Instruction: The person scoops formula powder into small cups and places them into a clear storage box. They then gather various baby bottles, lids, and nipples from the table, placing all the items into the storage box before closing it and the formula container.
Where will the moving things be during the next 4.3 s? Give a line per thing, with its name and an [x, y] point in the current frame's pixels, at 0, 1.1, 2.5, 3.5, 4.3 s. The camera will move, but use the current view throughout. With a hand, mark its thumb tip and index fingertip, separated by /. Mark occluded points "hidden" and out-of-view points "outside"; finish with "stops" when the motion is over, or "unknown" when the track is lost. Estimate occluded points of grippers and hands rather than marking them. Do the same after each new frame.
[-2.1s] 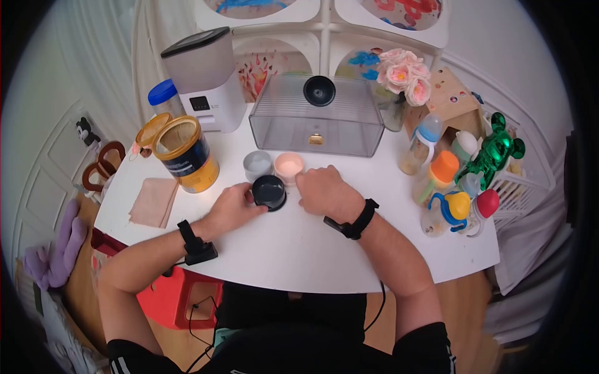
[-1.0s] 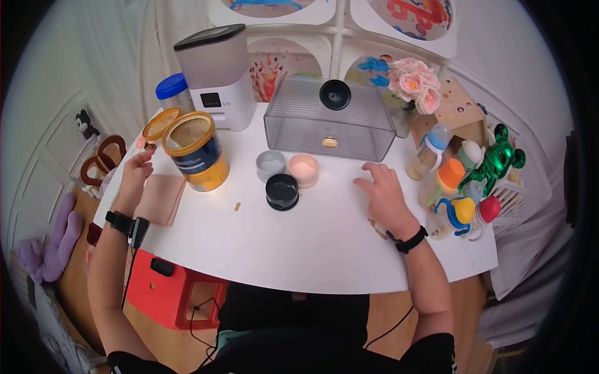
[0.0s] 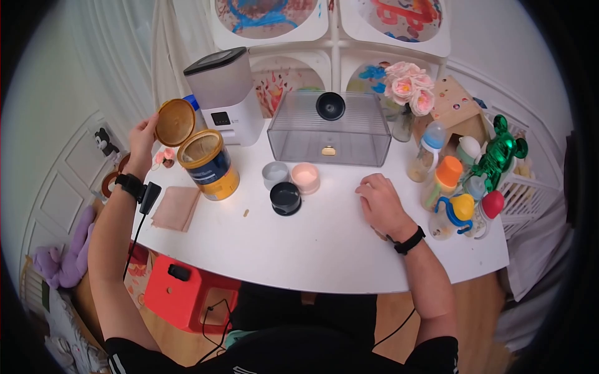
gold and navy formula can: [210, 166] [216, 170] [215, 155] [204, 148] [204, 148]
gold formula can lid: [175, 122] [207, 140] [205, 128] [196, 130] [196, 130]
small black cup: [285, 198] [285, 198] [285, 198] [287, 200] [252, 194]
small pink cup: [305, 177] [305, 177] [305, 177] [306, 178] [271, 173]
left hand: [155, 113]/[161, 117] [215, 158]/[212, 127] [216, 143]/[217, 116] [283, 186]/[297, 176] [251, 178]/[258, 176]

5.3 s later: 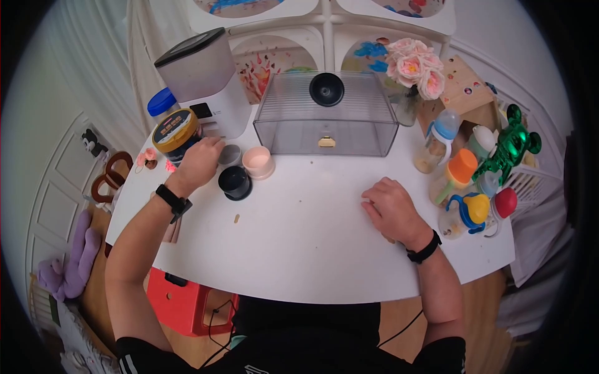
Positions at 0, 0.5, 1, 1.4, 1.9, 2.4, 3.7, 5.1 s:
small black cup: [235, 182] [239, 185] [228, 175] [224, 171] stops
black funnel lid: [327, 90] [327, 90] [327, 90] [327, 90] [327, 90] [278, 82] [211, 142] [230, 142]
left hand: [209, 159]/[221, 145] [231, 170]/[248, 164] [224, 159]/[239, 158] [254, 179]/[256, 175] [289, 197]/[304, 189] [302, 218]/[287, 206] [286, 177]/[283, 176] [320, 152]/[325, 145]
right hand: [368, 205]/[368, 202] [368, 205]/[367, 202] [368, 205]/[368, 202] [370, 203]/[370, 198] [340, 115]/[336, 78] [274, 97]/[271, 63] [213, 139]/[214, 115] [376, 193]/[371, 188]

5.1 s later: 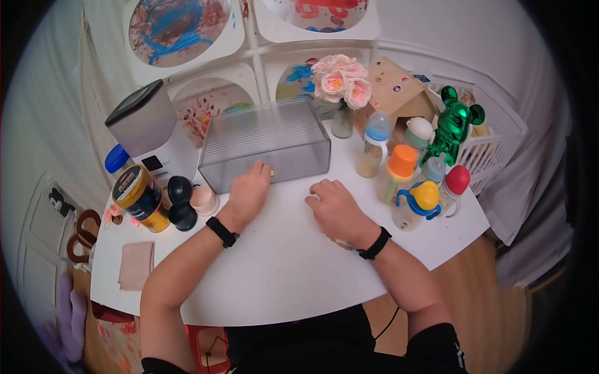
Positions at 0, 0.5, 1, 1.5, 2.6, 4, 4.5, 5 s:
clear storage box drawer with gold knob: [268, 167] [280, 172] [287, 191] [284, 192] [287, 216] [295, 225] stops
baby bottle with blue and white handles: [373, 153] [373, 153] [373, 153] [373, 153] [373, 153] [366, 153] [332, 124] [228, 149]
blue bottle cap with clear cover: [378, 126] [378, 126] [378, 126] [378, 126] [378, 126] [372, 126] [353, 83] [269, 133]
left hand: [262, 182]/[265, 175] [275, 183]/[279, 176] [280, 214]/[287, 204] [236, 170]/[239, 161] [234, 168]/[233, 165] [212, 183]/[222, 165] [222, 179]/[220, 149] [217, 176]/[208, 144]
right hand: [321, 208]/[314, 205] [322, 204]/[316, 200] [314, 203]/[315, 180] [312, 203]/[309, 181] [316, 241]/[322, 236] [369, 138]/[371, 116] [346, 107]/[346, 76] [260, 169]/[261, 127]

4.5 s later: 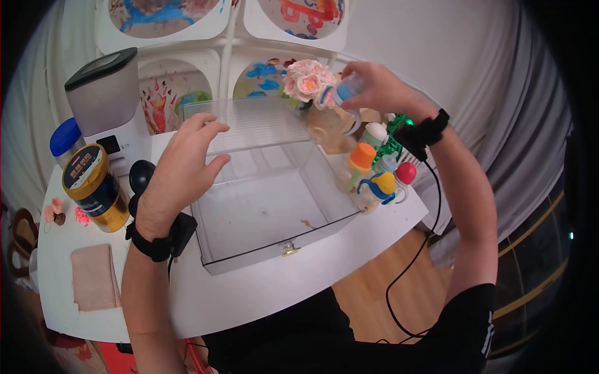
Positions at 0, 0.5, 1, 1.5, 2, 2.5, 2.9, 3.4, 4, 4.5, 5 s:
baby bottle with blue and white handles: [330, 119] [241, 128] [234, 143] [235, 143] [220, 139] [193, 96] [200, 95] [208, 102] [239, 123] [310, 195] [314, 202]
blue bottle cap with clear cover: [349, 89] [290, 117] [277, 133] [284, 136] [307, 105] [309, 105] [282, 114] [280, 113] [282, 114] stops
left hand: [222, 160]/[223, 128] [215, 157]/[211, 120] [209, 176]/[206, 143] [204, 165]/[205, 131] [196, 173]/[190, 137] [186, 134]/[167, 98] [195, 138]/[176, 114] [205, 142]/[182, 113] [234, 166]/[213, 125] [210, 189]/[206, 165] [196, 198]/[193, 166]
right hand: [344, 107]/[344, 82] [285, 149]/[279, 111] [281, 141]/[274, 121] [282, 165]/[277, 136] [310, 111]/[301, 89] [307, 122]/[306, 95] [281, 128]/[281, 107] [272, 125]/[277, 101] [249, 112]/[259, 96] [300, 183]/[297, 165] [303, 193]/[303, 179]

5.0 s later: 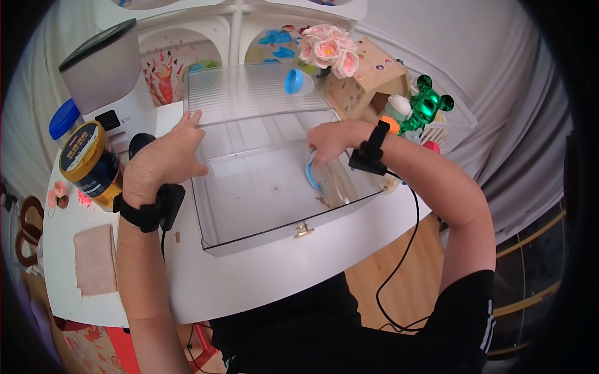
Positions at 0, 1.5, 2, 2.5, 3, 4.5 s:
sippy cup with yellow lid and blue handles: hidden [393, 168] [408, 134] [252, 93] [260, 101] [400, 176]
left hand: [199, 172]/[196, 136] [203, 139]/[215, 111] [217, 125]/[220, 85] [251, 141]/[229, 86] [242, 145]/[229, 96] [204, 119]/[220, 99]
right hand: [319, 167]/[318, 152] [401, 179]/[403, 154] [420, 139]/[420, 111] [254, 107]/[271, 76] [268, 130]/[267, 77] [406, 116]/[420, 112]

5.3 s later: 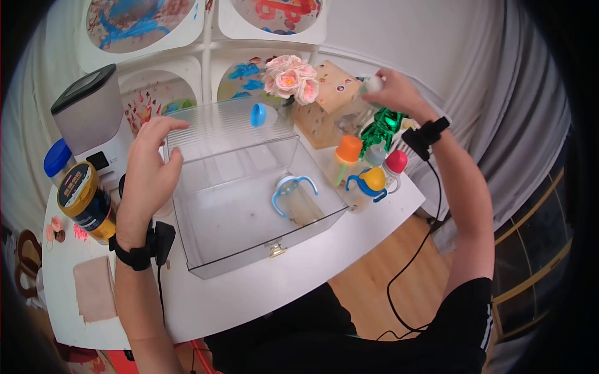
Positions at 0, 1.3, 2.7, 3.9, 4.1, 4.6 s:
clear bottle with cartoon print: [353, 114] [218, 155] [196, 144] [270, 201] [273, 207] [279, 208]
green and white straw lid: [372, 87] [256, 140] [343, 106] [291, 137] [308, 128] [326, 165]
left hand: [172, 152]/[181, 126] [198, 189]/[197, 145] [181, 177]/[172, 136] [283, 208]/[253, 220] [280, 215]/[254, 227] [281, 210]/[258, 226]
right hand: [364, 98]/[377, 82] [242, 143]/[249, 107] [337, 122]/[333, 85] [288, 152]/[303, 124] [307, 141]/[317, 114] [317, 160]/[320, 154]

